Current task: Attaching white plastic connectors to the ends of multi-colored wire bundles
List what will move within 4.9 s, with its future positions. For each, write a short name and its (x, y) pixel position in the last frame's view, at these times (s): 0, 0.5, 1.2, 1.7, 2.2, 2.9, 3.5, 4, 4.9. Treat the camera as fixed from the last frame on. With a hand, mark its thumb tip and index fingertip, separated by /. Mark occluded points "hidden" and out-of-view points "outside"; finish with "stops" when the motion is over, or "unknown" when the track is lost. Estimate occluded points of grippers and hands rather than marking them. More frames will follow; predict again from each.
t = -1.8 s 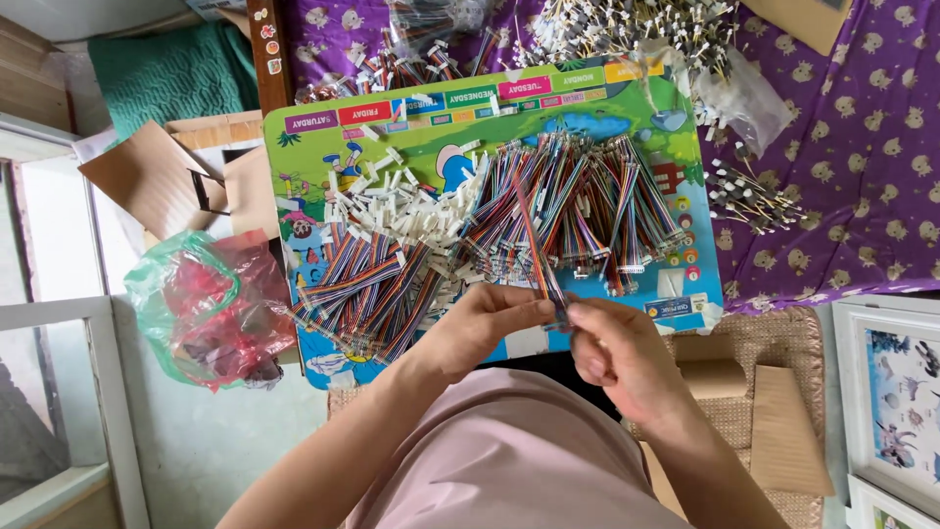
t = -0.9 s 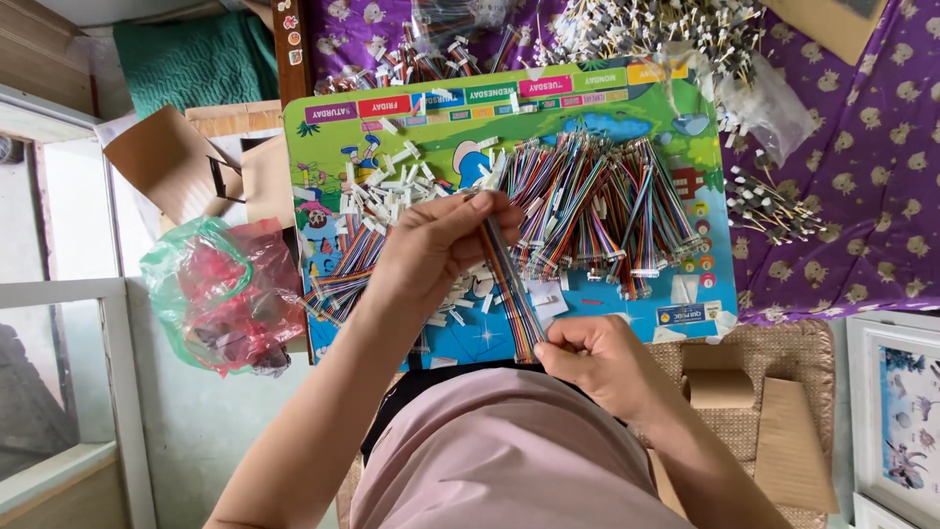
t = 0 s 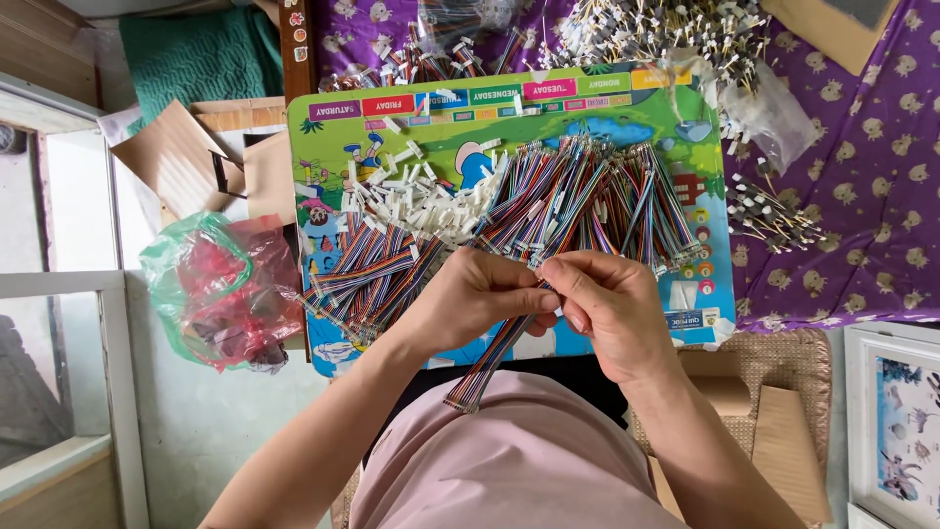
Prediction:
multi-colored wire bundle: (502, 342) (495, 345) (483, 345) (484, 350) (488, 351) (484, 344) (481, 349) (486, 353) (465, 379)
left hand: (564, 302)/(558, 320) (560, 312)/(554, 330) (542, 308)/(539, 326) (535, 310)/(532, 329) (537, 311)/(533, 326) (531, 304)/(523, 322) (530, 310)/(520, 327) (541, 316)/(535, 334) (539, 306)/(535, 323)
right hand: (549, 264)/(542, 269) (554, 274)/(539, 276) (540, 273)/(525, 277) (536, 277)/(519, 279) (548, 276)/(519, 281) (547, 273)/(529, 304) (546, 278)/(524, 313) (530, 275)/(524, 282) (530, 272)/(525, 263)

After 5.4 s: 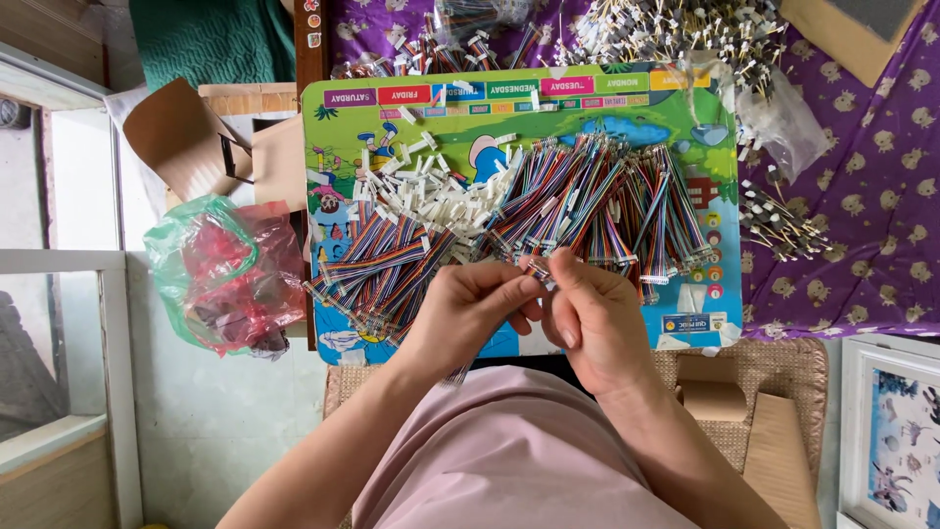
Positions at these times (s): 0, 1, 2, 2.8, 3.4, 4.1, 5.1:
multi-colored wire bundle: (492, 323) (480, 337) (466, 340) stops
white plastic connector: hidden (542, 300) (530, 310) (540, 321) stops
left hand: (538, 283)/(543, 305) (534, 296)/(539, 309) (523, 321)/(526, 331) (523, 336)/(524, 345) (525, 338)/(523, 352) (522, 333)/(524, 340) (513, 309)/(523, 324)
right hand: (556, 243)/(543, 314) (563, 280)/(541, 258) (532, 297)/(522, 273) (552, 326)/(538, 308) (555, 327)/(541, 310) (545, 323)/(539, 313) (541, 323)/(530, 311)

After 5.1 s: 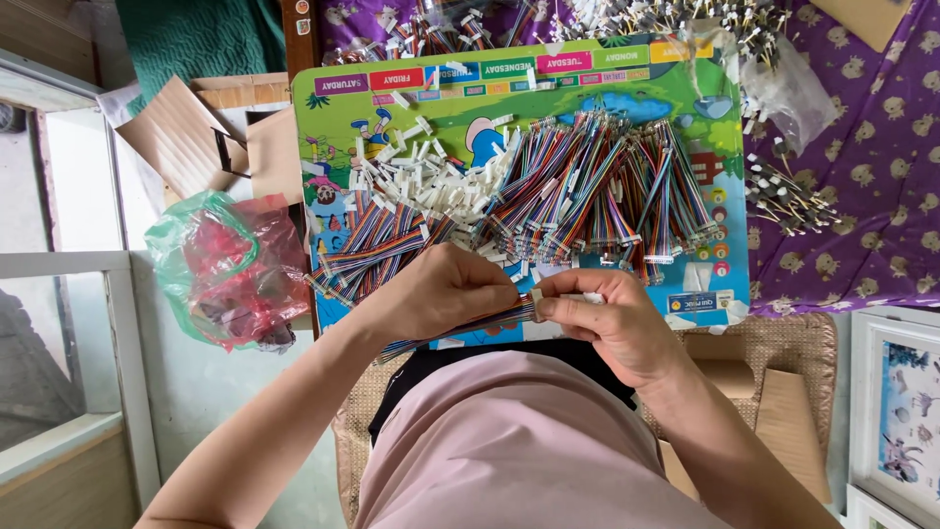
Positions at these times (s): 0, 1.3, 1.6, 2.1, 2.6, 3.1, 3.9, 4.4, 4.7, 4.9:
multi-colored wire bundle: (458, 329) (461, 308) (465, 302) (431, 289) hidden hidden hidden hidden hidden hidden
multi-colored wire bundle: hidden hidden hidden hidden hidden (571, 209) (522, 306) (512, 313) (513, 318) (498, 307)
white plastic connector: (536, 303) (537, 290) (532, 284) hidden hidden hidden hidden hidden hidden hidden
left hand: (511, 294)/(522, 309) (524, 292)/(516, 308) (513, 290)/(497, 303) (451, 243)/(450, 241) (514, 245)/(521, 241) (611, 283)/(619, 291) (580, 273)/(572, 291) (580, 271)/(575, 293) (570, 280)/(558, 305) (550, 272)/(543, 288)
right hand: (540, 307)/(529, 295) (534, 298)/(534, 284) (525, 290)/(530, 277) (603, 259)/(594, 292) (663, 256)/(658, 271) (589, 296)/(577, 297) (571, 230)/(558, 238) (566, 240)/(554, 241) (557, 244)/(551, 256) (567, 237)/(554, 260)

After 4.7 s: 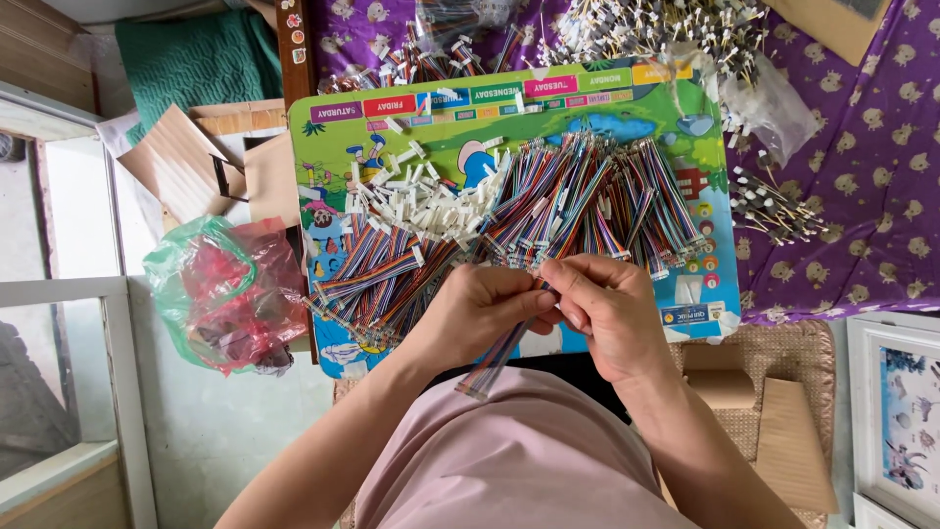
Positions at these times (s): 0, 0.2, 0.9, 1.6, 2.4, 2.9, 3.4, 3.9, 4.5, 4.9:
multi-colored wire bundle: (507, 338) (491, 327) (480, 332) (467, 355) (452, 350) (453, 346) (461, 330) (430, 316) hidden hidden
multi-colored wire bundle: hidden hidden hidden hidden hidden hidden hidden hidden (606, 242) (545, 249)
white plastic connector: hidden hidden (548, 300) (547, 316) (541, 327) (535, 327) (532, 314) hidden hidden hidden
left hand: (561, 299)/(550, 324) (541, 292)/(535, 307) (527, 300)/(531, 308) (530, 345)/(529, 350) (527, 346)/(531, 346) (530, 341)/(534, 343) (528, 321)/(515, 346) (461, 284)/(479, 291) (569, 310)/(580, 304) (569, 283)/(569, 302)
right hand: (547, 264)/(542, 276) (556, 257)/(545, 280) (561, 286)/(538, 272) (558, 321)/(543, 311) (551, 330)/(540, 322) (529, 326)/(529, 319) (533, 321)/(531, 310) (531, 312)/(529, 312) (607, 314)/(604, 329) (544, 336)/(555, 357)

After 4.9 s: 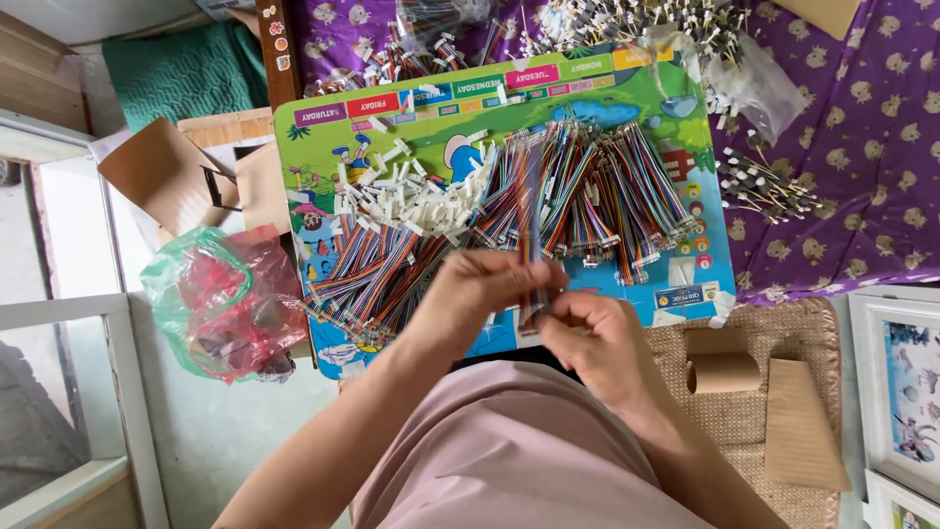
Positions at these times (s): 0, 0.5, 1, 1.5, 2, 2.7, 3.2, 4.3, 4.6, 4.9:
multi-colored wire bundle: (529, 235) (513, 319) (497, 318) (486, 324) (479, 330) (472, 352) (466, 355) (471, 338) (447, 347) (467, 364)
white plastic connector: hidden hidden hidden hidden hidden hidden hidden hidden (541, 292) (533, 312)
left hand: (553, 266)/(554, 286) (553, 299)/(549, 315) (547, 286)/(545, 307) (535, 298)/(534, 313) (524, 299)/(520, 315) (526, 317)/(522, 332) (528, 322)/(524, 337) (521, 291)/(525, 313) (504, 310)/(505, 327) (525, 337)/(522, 355)
right hand: (535, 323)/(546, 343) (556, 241)/(556, 294) (555, 247)/(543, 258) (542, 273)/(531, 261) (558, 272)/(531, 287) (524, 254)/(551, 330) (514, 263)/(505, 308) (547, 272)/(548, 336) (544, 298)/(522, 270) (534, 312)/(520, 288)

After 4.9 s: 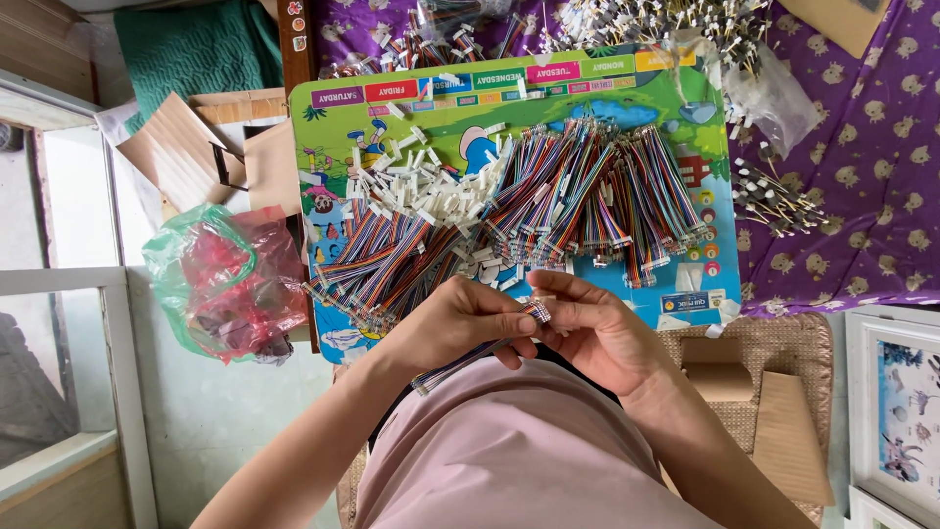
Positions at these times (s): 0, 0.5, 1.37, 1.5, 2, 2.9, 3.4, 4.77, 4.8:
multi-colored wire bundle: (476, 353) (462, 349) (451, 337) (449, 335) (448, 332) (452, 342) stops
white plastic connector: (543, 306) (542, 320) (538, 317) (537, 315) (536, 319) (542, 327) (538, 323) stops
right hand: (545, 306)/(531, 281) (556, 319)/(542, 304) (548, 322)/(534, 300) (547, 323)/(535, 305) (542, 327)/(535, 317) (549, 330)/(541, 321) (544, 330)/(537, 317) (537, 321)/(537, 315) (536, 318)/(537, 312)

